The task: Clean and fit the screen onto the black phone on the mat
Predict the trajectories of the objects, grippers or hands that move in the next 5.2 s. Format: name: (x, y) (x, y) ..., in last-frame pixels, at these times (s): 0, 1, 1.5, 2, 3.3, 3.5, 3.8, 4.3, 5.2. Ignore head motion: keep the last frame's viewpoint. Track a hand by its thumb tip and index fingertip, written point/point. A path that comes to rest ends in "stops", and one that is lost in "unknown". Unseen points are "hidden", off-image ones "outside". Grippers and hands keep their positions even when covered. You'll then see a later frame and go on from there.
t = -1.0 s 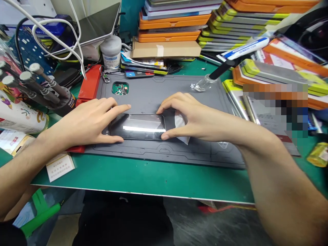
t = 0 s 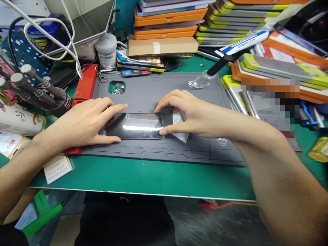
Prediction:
left hand: (119, 137)/(125, 106) (119, 137)/(123, 107) (119, 137)/(125, 108) (119, 137)/(125, 107) (119, 136)/(120, 111) stops
right hand: (156, 134)/(154, 116) (153, 112)/(155, 115) (151, 111)/(154, 114) (148, 118)/(150, 112) (147, 110)/(151, 115) (145, 111)/(152, 115) (141, 116)/(150, 115) (143, 132)/(146, 116) (136, 128)/(143, 116)

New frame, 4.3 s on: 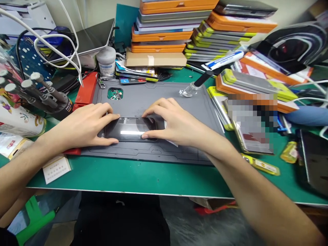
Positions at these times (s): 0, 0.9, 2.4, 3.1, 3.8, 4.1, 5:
left hand: (116, 139)/(117, 116) (118, 139)/(119, 116) (118, 139)/(117, 116) (118, 142)/(117, 118) (113, 144)/(118, 119) (108, 146)/(117, 118) (109, 141)/(119, 95)
right hand: (139, 135)/(142, 121) (133, 131)/(140, 120) (127, 132)/(134, 119) (125, 130)/(132, 119) (128, 116)/(138, 119) (120, 116)/(133, 118) (103, 120)/(114, 114)

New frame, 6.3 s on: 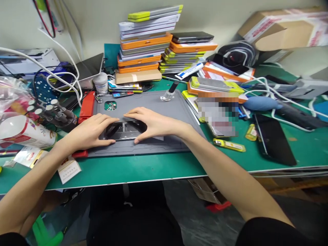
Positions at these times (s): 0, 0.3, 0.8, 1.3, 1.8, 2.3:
black phone with glass screen: (125, 131) (126, 122) (133, 106) (135, 102) stops
left hand: (115, 141)/(117, 122) (114, 132)/(114, 111) (111, 130)/(115, 114) (112, 131)/(116, 120) (111, 129)/(113, 125) (109, 125)/(103, 130)
right hand: (132, 145)/(120, 118) (135, 128)/(124, 108) (142, 113)/(134, 99) (140, 107)/(143, 91) (144, 102)/(139, 94) (152, 102)/(143, 101)

